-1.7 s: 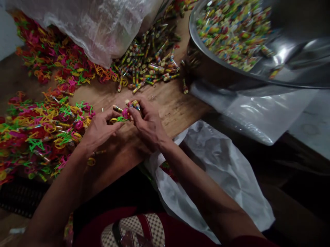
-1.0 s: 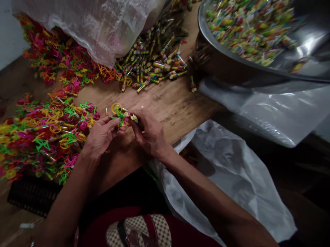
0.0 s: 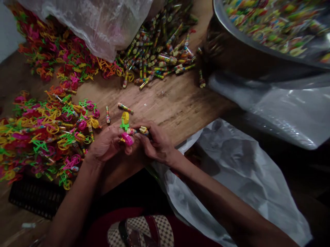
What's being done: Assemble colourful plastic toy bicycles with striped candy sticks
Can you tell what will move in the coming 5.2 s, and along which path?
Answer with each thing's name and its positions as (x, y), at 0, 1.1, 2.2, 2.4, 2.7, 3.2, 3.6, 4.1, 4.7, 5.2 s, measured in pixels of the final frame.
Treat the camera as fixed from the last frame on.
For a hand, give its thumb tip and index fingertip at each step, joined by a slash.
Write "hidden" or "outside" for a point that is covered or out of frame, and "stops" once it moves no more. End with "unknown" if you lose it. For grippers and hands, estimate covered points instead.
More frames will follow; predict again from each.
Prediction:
green toy bicycle with yellow and pink wheels: (126, 128) (137, 140) (112, 143) (111, 143) (110, 142) (5, 137) hidden hidden hidden hidden
bunch of striped candy sticks: (143, 130) (147, 137) (128, 136) (127, 135) (125, 135) (106, 121) (111, 118) (99, 127) (104, 131) (106, 105)
striped candy stick: (125, 108) (125, 108) (125, 108) (125, 108) (125, 108) (125, 108) (125, 108) (125, 108) (125, 108) (110, 104)
left hand: (130, 131)/(128, 134) (142, 144)/(138, 143) (114, 146)/(110, 147) (116, 146)/(112, 147) (113, 144)/(111, 146) outside (90, 128)/(95, 122) (71, 130)/(76, 127) (66, 134)/(73, 130) (77, 123)/(81, 123)
right hand: (135, 134)/(129, 132) (144, 144)/(147, 146) (123, 140)/(125, 145) (126, 142)/(123, 146) (121, 140)/(121, 145) (109, 121)/(106, 120) (113, 124)/(111, 125) (104, 128)/(102, 126) (114, 133)/(107, 132) (99, 113)/(103, 116)

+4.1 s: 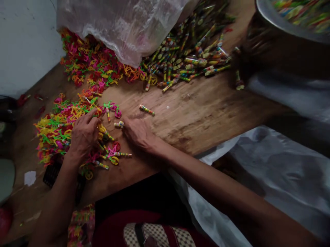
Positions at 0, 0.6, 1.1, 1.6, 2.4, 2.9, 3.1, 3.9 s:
bunch of striped candy sticks: (120, 125) (125, 128) (128, 104) (121, 106) (213, 113) (153, 104) (154, 104) (156, 102)
striped candy stick: (147, 110) (147, 110) (132, 104) (126, 104) hidden hidden hidden hidden
left hand: (97, 125)/(100, 123) (92, 128)/(97, 125) (102, 119)/(104, 120) (97, 124)/(102, 126) (117, 106)/(116, 109) unknown
right hand: (125, 126)/(123, 124) (135, 131)/(127, 130) (122, 111)/(125, 115) (115, 112)/(120, 116) (192, 124)/(216, 129) (145, 105)/(150, 113) (145, 102)/(151, 113) (146, 101)/(154, 110)

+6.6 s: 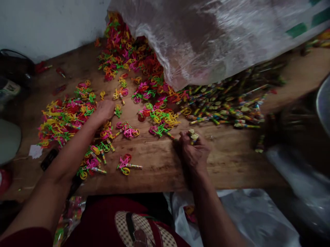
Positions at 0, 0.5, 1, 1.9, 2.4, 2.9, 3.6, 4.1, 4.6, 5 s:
bunch of striped candy sticks: (193, 137) (173, 140) (182, 161) (174, 149) (169, 143) (171, 149) (176, 149) (168, 151) (179, 149) (173, 154)
green toy bicycle with one yellow wheel: hidden (130, 120) (160, 156) (186, 139) stops
yellow striped candy stick: hidden hidden (156, 167) (187, 149) stops
pink toy bicycle with yellow and red wheels: hidden hidden hidden hidden (158, 134) (156, 138) (159, 139) (150, 146) stops
right hand: (181, 132)/(181, 137) (166, 138)/(163, 143) (168, 155)/(169, 160) (149, 146)/(139, 133) (155, 142)/(156, 140) (158, 147)/(159, 141) (161, 146)/(160, 143) (155, 151)/(152, 146) (168, 147)/(162, 141) (159, 151)/(156, 149)

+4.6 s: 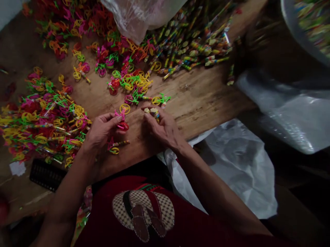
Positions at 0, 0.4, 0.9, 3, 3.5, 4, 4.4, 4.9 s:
bunch of striped candy sticks: (152, 113) (147, 120) (147, 124) (148, 121) (136, 117) (146, 113) (152, 113) (153, 122)
pink toy bicycle with pink and red wheels: hidden hidden hidden (116, 85) (107, 103) (124, 107) (128, 110) (132, 113)
left hand: (125, 118)/(121, 121) (125, 119)/(123, 121) (127, 122)/(129, 123) (115, 85)/(112, 84) (105, 103)/(104, 103) (123, 108)/(122, 110) (128, 108)/(126, 112) (135, 113)/(134, 117)
right hand: (141, 115)/(135, 111) (133, 122)/(130, 122) (134, 125)/(129, 122) (142, 123)/(135, 120) (129, 119)/(125, 117) (135, 115)/(129, 107) (138, 115)/(133, 114) (142, 122)/(134, 117)

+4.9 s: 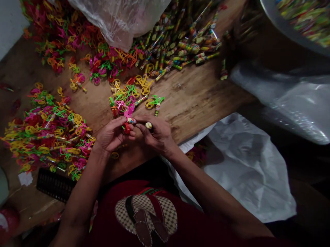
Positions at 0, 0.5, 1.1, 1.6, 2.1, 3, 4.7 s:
bunch of striped candy sticks: (149, 126) (138, 131) (141, 115) (145, 101) (133, 112) (147, 121) (135, 122)
pink toy bicycle with pink and red wheels: (128, 119) (125, 124) (29, 127) (29, 127) (29, 127) (29, 127) hidden
green toy bicycle with yellow and red wheels: hidden hidden hidden (111, 104) (122, 115) (124, 120) hidden
left hand: (131, 118)/(130, 122) (129, 125)/(123, 127) unknown
right hand: (138, 127)/(130, 122) (136, 134)/(123, 130) (140, 103)/(133, 101) (138, 105)/(133, 98) (117, 113)/(123, 118) (133, 124)/(129, 119) (135, 121)/(135, 118)

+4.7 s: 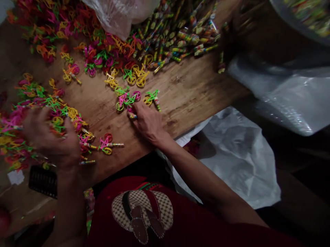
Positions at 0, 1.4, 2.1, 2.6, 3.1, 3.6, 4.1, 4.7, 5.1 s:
green toy bicycle with one yellow wheel: (151, 97) (151, 97) (151, 97) (151, 97) (149, 100) (182, 120) (141, 126) (131, 136) (232, 168)
yellow striped candy stick: (157, 105) (157, 105) (157, 105) (157, 105) (159, 101) (194, 120) (154, 127) (150, 116) (280, 71)
green toy bicycle with two pink wheels: (133, 102) (125, 117) (129, 122) hidden hidden hidden hidden hidden hidden
left hand: (73, 125)/(49, 108) (129, 120)/(128, 120) (134, 123)/(132, 122) unknown
right hand: (133, 115)/(133, 112) (132, 118)/(127, 118) (137, 121)/(134, 123) (129, 112)/(125, 98) (155, 105)/(154, 105) (183, 122)/(182, 121) (152, 129)/(149, 127) (164, 119)/(158, 118) (266, 85)/(268, 59)

